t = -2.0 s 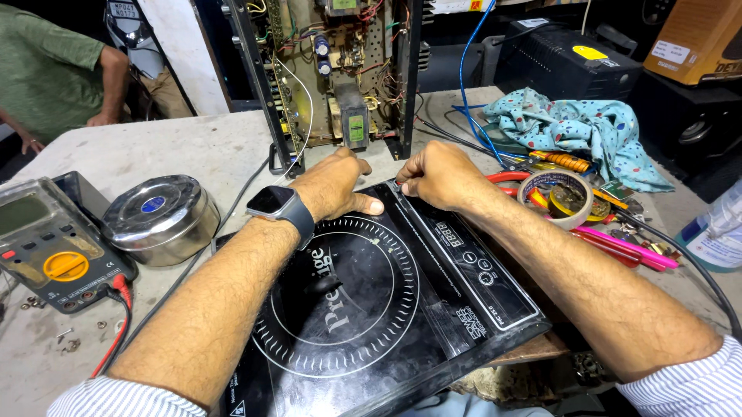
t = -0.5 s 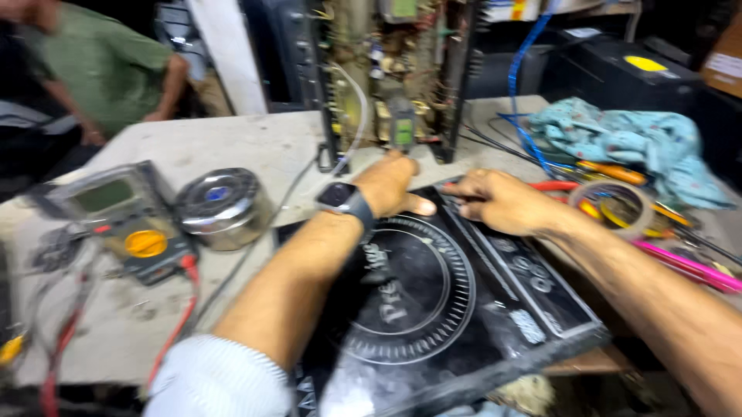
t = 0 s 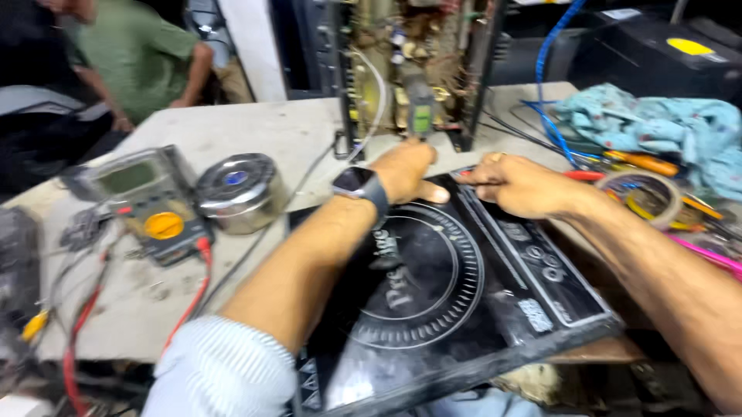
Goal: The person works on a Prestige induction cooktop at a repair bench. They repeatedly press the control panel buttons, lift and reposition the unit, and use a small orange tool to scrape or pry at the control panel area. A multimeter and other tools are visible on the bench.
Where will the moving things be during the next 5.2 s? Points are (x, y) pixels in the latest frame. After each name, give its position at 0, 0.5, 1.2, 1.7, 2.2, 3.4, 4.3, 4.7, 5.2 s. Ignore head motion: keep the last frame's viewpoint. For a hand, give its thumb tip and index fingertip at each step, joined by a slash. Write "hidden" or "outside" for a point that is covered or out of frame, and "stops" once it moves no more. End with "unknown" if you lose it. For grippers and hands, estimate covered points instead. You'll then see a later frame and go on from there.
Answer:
right hand: (464, 191)/(443, 179) (465, 189)/(454, 177) (491, 193)/(458, 188) (502, 205)/(468, 201) (516, 222)/(477, 217) (516, 247)/(506, 240) (495, 240)/(486, 224) (519, 239)/(487, 226) (538, 250)/(500, 242)

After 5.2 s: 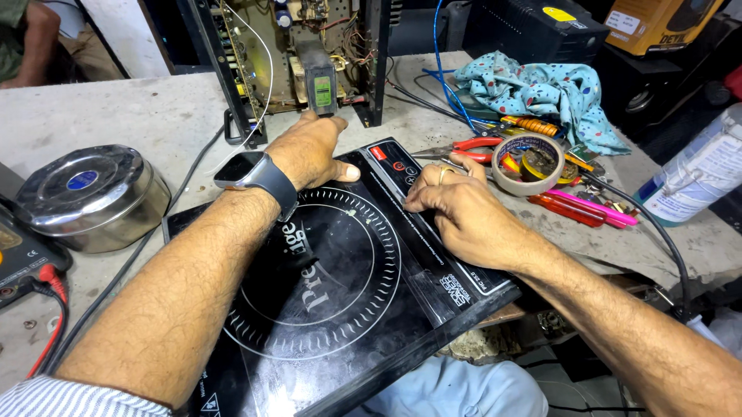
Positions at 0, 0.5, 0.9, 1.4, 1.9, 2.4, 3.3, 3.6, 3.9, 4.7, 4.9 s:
small lump of grey putty: (292, 262) (292, 262) (300, 258) (307, 245) (313, 233) (311, 238) (302, 240) stops
left hand: (354, 181)/(342, 120) (355, 177)/(337, 130) (318, 182)/(316, 150) (359, 208)/(342, 202) (318, 240)/(321, 213) (307, 246)/(315, 227) (440, 416)/(396, 256) (395, 356)/(405, 282) (400, 353)/(406, 290) (390, 361)/(397, 331) (392, 359)/(398, 336)
right hand: (451, 218)/(415, 215) (457, 228)/(435, 220) (315, 269)/(310, 241) (369, 182)/(367, 200) (455, 175)/(445, 172) (420, 199)/(408, 186) (419, 220)/(413, 208) (418, 219)/(410, 206) (420, 218)/(414, 202) (440, 229)/(426, 226) (442, 239)/(437, 237)

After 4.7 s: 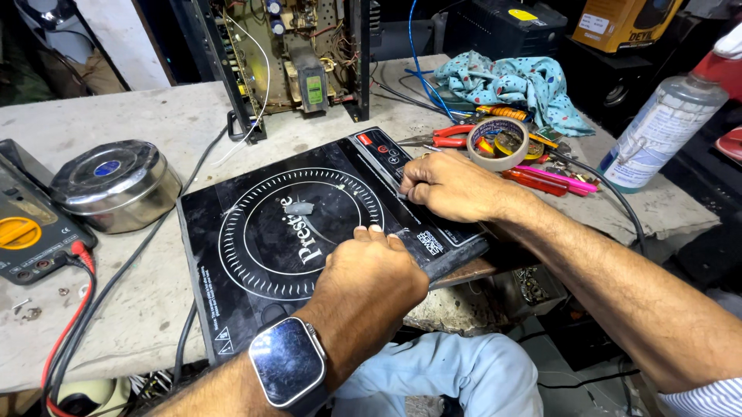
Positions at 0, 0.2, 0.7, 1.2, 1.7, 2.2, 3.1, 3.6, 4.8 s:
left hand: (375, 297)/(381, 272) (376, 296)/(381, 277) (377, 301)/(381, 281) (380, 298)/(382, 275) (383, 291)/(383, 271) (392, 320)/(379, 241) (383, 287)/(381, 241) (386, 276)/(384, 235) (379, 287)/(380, 267)
right hand: (418, 193)/(406, 193) (419, 201)/(416, 202) (431, 220)/(430, 217) (446, 243)/(444, 238) (436, 236)/(450, 231) (397, 176)/(392, 171) (383, 155)/(383, 135) (396, 150)/(374, 124) (420, 179)/(394, 149)

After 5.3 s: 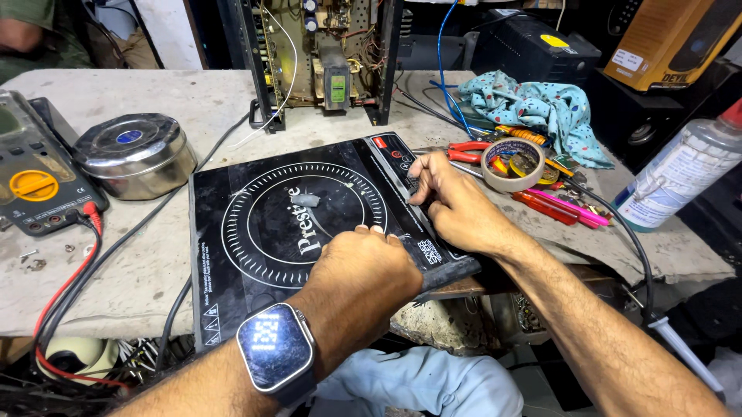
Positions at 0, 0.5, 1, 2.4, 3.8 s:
left hand: (368, 301)/(375, 285) (368, 304)/(374, 282) (370, 301)/(377, 286) (342, 162)/(331, 162) (335, 158)/(337, 120)
right hand: (439, 209)/(417, 174) (457, 232)/(431, 194) (471, 269)/(453, 223) (436, 131)/(434, 125) (369, 141)/(364, 128)

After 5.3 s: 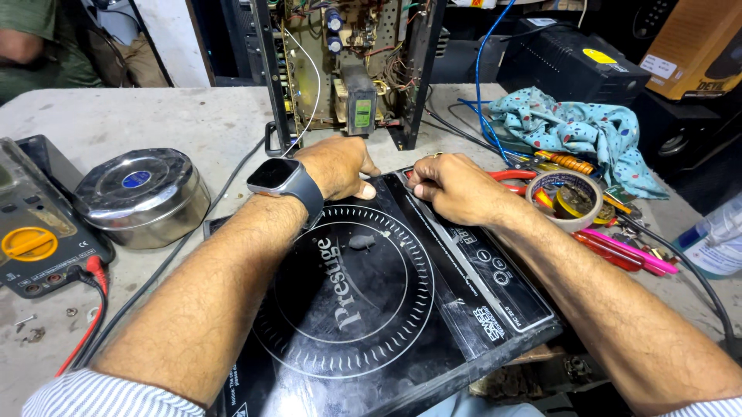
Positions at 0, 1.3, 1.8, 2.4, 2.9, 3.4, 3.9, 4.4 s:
left hand: (370, 198)/(381, 171) (435, 407)/(427, 368) outside/(429, 378) outside/(428, 382) outside/(426, 373) outside/(431, 334) outside/(420, 329) outside/(418, 334)
right hand: (417, 189)/(416, 188) (443, 222)/(437, 219) (457, 244)/(453, 242) (478, 275)/(475, 270) (500, 310)/(495, 301) (475, 256)/(471, 234) (463, 259)/(469, 257) (475, 266)/(473, 269)

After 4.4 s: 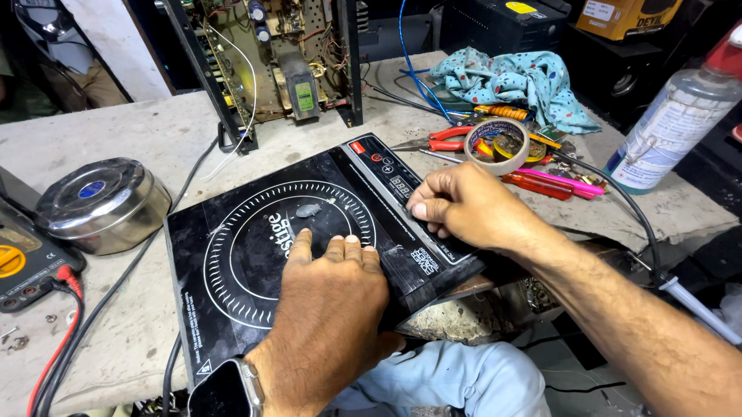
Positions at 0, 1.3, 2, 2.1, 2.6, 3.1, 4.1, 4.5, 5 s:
black Prestige induction cooktop: (318, 253) (309, 260) (312, 261) (312, 263) (312, 264) (315, 258) (306, 266) (313, 268) (314, 270)
left hand: (396, 347)/(361, 273) (383, 320)/(375, 285) (393, 316)/(380, 288) (392, 309)/(380, 288) (394, 316)/(381, 300) (402, 330)/(400, 296) (387, 319)/(393, 298) (399, 315)/(395, 305) (404, 322)/(396, 298)
right hand: (411, 209)/(412, 213) (437, 234)/(425, 227) (461, 259)/(446, 250) (465, 267)/(449, 255) (481, 274)/(461, 263) (484, 271)/(464, 250) (475, 252)/(460, 220) (475, 254)/(473, 227) (486, 278)/(496, 252)

